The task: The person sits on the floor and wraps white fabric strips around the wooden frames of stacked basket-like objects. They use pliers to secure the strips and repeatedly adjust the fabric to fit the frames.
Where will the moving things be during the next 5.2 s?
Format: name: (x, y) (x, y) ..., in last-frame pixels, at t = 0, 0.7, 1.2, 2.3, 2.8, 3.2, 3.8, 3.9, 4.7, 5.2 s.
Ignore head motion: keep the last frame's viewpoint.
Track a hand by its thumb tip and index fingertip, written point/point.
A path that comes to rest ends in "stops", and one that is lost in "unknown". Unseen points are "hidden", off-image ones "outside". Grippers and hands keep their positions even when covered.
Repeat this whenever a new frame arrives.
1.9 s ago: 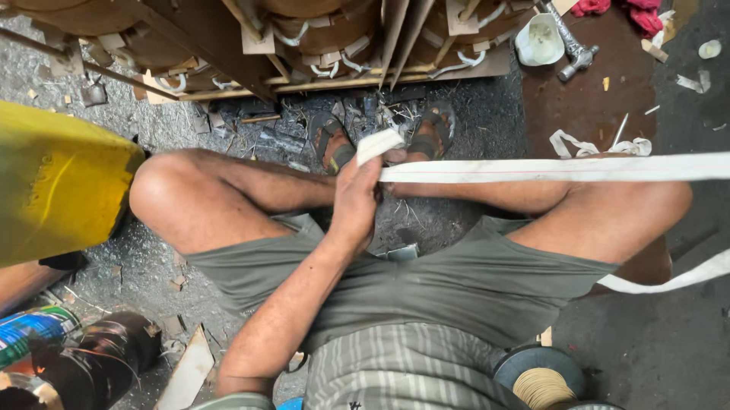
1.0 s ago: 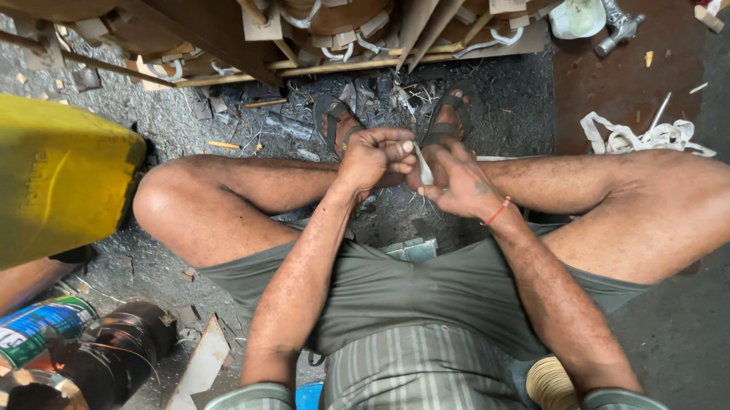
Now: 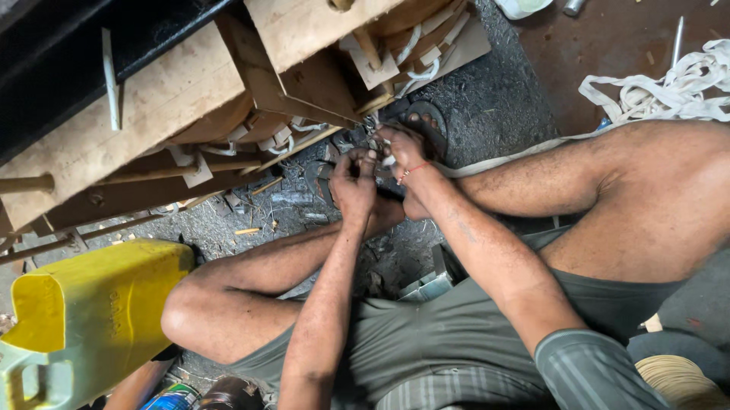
long white fabric strip: (387, 159) (386, 117) (376, 134) (380, 150) (363, 145) (361, 148) (363, 135) (364, 138) (373, 127) (376, 124)
left hand: (371, 153)/(367, 154) (385, 116)/(378, 111) (341, 132)/(340, 131) (348, 129)/(356, 139) (368, 160)/(364, 171) (372, 156)/(365, 167) (377, 141)/(370, 154) (378, 145)/(372, 156) (398, 146)/(382, 131) (383, 141)/(367, 123)
right hand: (375, 123)/(372, 120) (378, 108)/(371, 94) (370, 140)/(373, 121) (385, 171)/(384, 152) (369, 145)/(367, 115) (354, 163)/(351, 133) (353, 154)/(347, 131) (359, 155)/(353, 136) (376, 103)/(361, 107) (365, 103)/(354, 102)

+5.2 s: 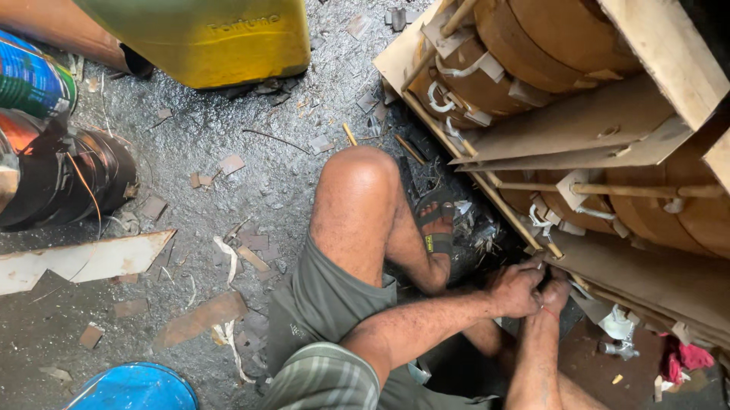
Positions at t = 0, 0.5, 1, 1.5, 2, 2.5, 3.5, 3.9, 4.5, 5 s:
long white fabric strip: (541, 273) (537, 268) (533, 261) (526, 268) (526, 268) (527, 267) (491, 291) (496, 294) stops
left hand: (541, 293)/(545, 269) (545, 300)/(529, 288) (527, 284)/(534, 264) (529, 298)/(526, 273) (529, 293)/(529, 269) (525, 287)/(526, 273) (529, 269)/(524, 273) (520, 267)/(520, 268) (514, 268)/(518, 241) (508, 248)/(509, 249)
right hand: (551, 255)/(544, 240) (552, 250)/(546, 236) (550, 249)/(544, 243) (541, 239)/(551, 250) (544, 240)/(556, 255) (539, 237)/(557, 247) (518, 275)/(519, 269) (539, 262)/(543, 255) (525, 269)/(529, 263) (554, 279)/(552, 286)

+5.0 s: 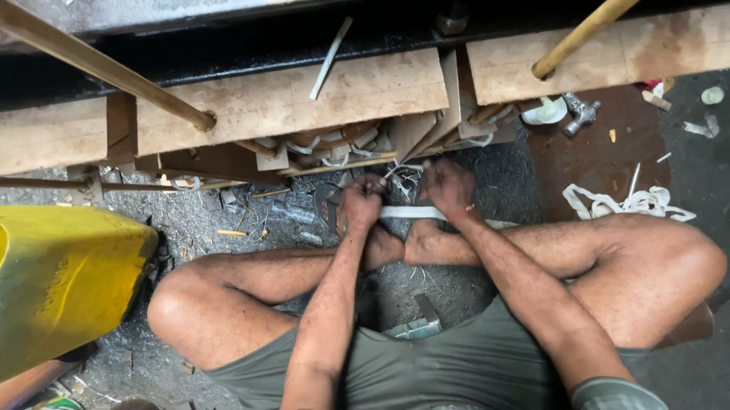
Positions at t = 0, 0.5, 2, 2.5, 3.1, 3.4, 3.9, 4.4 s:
long white fabric strip: (408, 212) (411, 208) (415, 213) (421, 214) (420, 221) (421, 209) (467, 214) (406, 204)
left hand: (381, 174)/(383, 174) (383, 166)/(382, 164) (396, 170)/(411, 170) (402, 175)/(406, 171) (407, 184)/(406, 178) (398, 181)/(396, 176) (390, 165)/(387, 165) (381, 168)/(383, 167)
right hand: (421, 160)/(429, 165) (405, 179)/(412, 176) (398, 170)/(406, 160) (405, 181)/(396, 173) (411, 189)/(399, 179) (417, 175)/(413, 170) (400, 218)/(403, 200) (697, 348)/(697, 342)

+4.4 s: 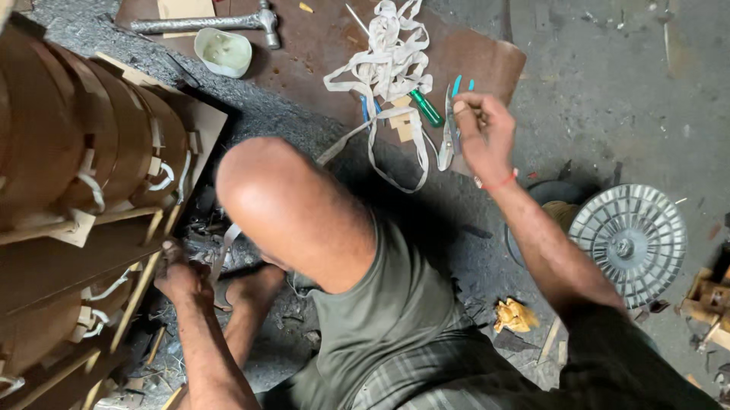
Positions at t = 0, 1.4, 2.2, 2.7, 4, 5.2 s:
long white fabric strip: (232, 237) (241, 221) (229, 230) (219, 243) (225, 235) (239, 241)
dark-handled cutting pliers: (451, 134) (528, 37) (234, 197) (227, 202) (258, 268) outside
left hand: (172, 245)/(175, 241) (171, 235)/(183, 238) (188, 233)/(183, 227) (179, 236)/(190, 238) (165, 263)/(171, 260) (230, 270)/(223, 259)
right hand: (460, 118)/(457, 113) (538, 76)/(522, 94) (238, 218)/(241, 199) (224, 221)/(224, 209) (263, 284)/(268, 268) outside

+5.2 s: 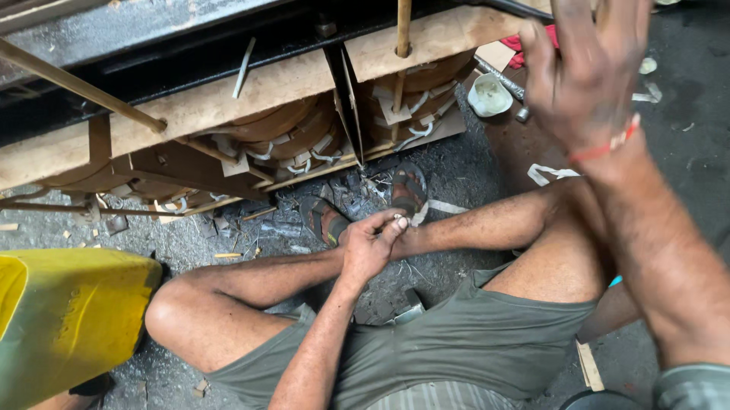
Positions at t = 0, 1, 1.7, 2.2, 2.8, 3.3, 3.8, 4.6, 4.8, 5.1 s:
long white fabric strip: (424, 211) (437, 195) (373, 168) (377, 165) (374, 172) (366, 170) stops
left hand: (401, 222)/(402, 211) (384, 166)/(370, 155) (343, 154)/(344, 154) (326, 146)/(337, 139) (361, 163)/(366, 173) (368, 188)/(367, 188) (367, 190)/(367, 186) (378, 189)/(369, 178) (375, 188)/(373, 181) (378, 181)/(378, 188)
right hand: (522, 45)/(531, 1) (372, 146)/(365, 132) (376, 163)/(373, 155) (369, 165)/(370, 156) (379, 181)/(375, 160) (367, 176)/(366, 149) (360, 195)/(366, 152) (377, 153)/(371, 150) (369, 144)/(369, 137) (369, 143)/(368, 141)

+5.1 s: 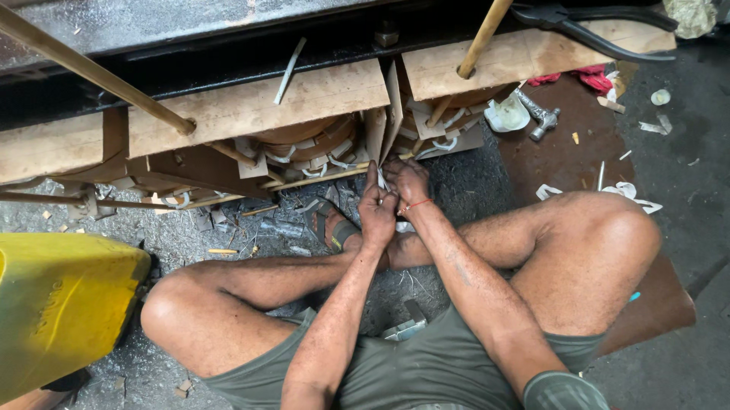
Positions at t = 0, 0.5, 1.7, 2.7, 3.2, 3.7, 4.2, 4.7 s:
long white fabric strip: (381, 180) (377, 180) (388, 233) (383, 230) (389, 224) (393, 222) (379, 190) (374, 223)
left hand: (393, 191)/(392, 199) (385, 195)/(381, 200) (382, 199)/(385, 194) (372, 187)/(370, 184) (381, 180)/(386, 180) (381, 181)/(380, 175) (380, 188)/(369, 178) (370, 180)/(378, 179)
right hand: (388, 152)/(387, 149) (390, 145)/(385, 148) (361, 169)/(378, 172) (386, 180)/(384, 175) (380, 185)/(378, 180) (375, 168)/(390, 148) (385, 178)/(381, 178) (378, 196)/(387, 196)

